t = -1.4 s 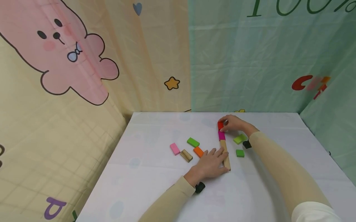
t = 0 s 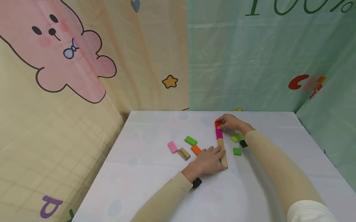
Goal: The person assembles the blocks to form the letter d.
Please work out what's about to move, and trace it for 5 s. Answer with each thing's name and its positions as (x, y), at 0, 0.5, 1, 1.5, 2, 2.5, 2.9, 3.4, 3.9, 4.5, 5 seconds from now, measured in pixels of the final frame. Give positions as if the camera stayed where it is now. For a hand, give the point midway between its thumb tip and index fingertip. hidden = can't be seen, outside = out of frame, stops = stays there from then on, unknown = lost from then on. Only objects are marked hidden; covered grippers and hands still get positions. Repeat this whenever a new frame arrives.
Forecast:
green rectangular block: (191, 141) (191, 141) (191, 141) (191, 141) (191, 141) (192, 141) (191, 140) (192, 140) (192, 140) (194, 137) (197, 136)
left hand: (226, 160) (225, 158) (216, 150) (202, 143) (193, 141) (191, 142) (191, 142) (191, 142) (191, 142) (193, 139) (196, 137)
right hand: (216, 125) (217, 124) (220, 126) (221, 136) (220, 150) (221, 156) stops

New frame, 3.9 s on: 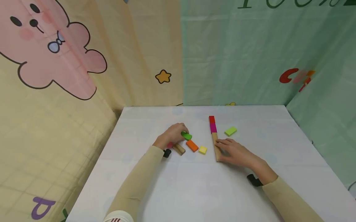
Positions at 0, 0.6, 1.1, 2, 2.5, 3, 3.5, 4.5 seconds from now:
green rectangular block: (186, 136) (188, 133) (192, 131) (200, 132) (203, 132) (205, 132) stops
left hand: (186, 138) (187, 134) (191, 133) (200, 134) (202, 134) (204, 133) stops

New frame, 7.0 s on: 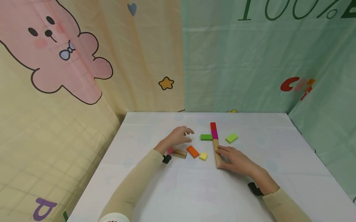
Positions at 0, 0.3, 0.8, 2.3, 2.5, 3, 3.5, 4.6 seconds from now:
orange rectangular block: (193, 152) (193, 152) (193, 152) (193, 151) (193, 151) (193, 150) (192, 147) (191, 142)
left hand: (192, 138) (191, 141) (193, 148) (191, 152) (192, 151) (191, 150) (191, 147) (190, 142)

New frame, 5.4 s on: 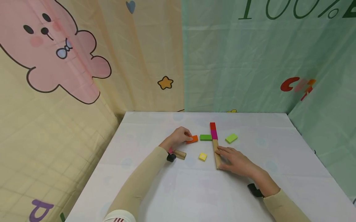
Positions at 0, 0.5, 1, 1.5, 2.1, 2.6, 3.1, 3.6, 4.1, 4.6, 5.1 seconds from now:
left hand: (191, 140) (192, 139) (193, 139) (193, 139) (193, 139) (191, 136) (187, 135) (184, 144) (181, 151) (181, 155) (181, 157)

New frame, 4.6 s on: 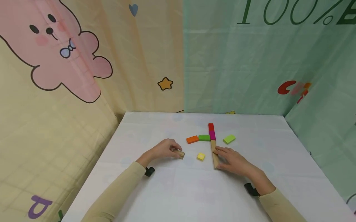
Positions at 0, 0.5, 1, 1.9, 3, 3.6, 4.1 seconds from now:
plain brown wooden block: (179, 154) (178, 153) (178, 153) (177, 154) (178, 150) (179, 147) (180, 145)
left hand: (179, 155) (179, 156) (179, 156) (176, 154) (178, 147) (180, 146) (181, 143)

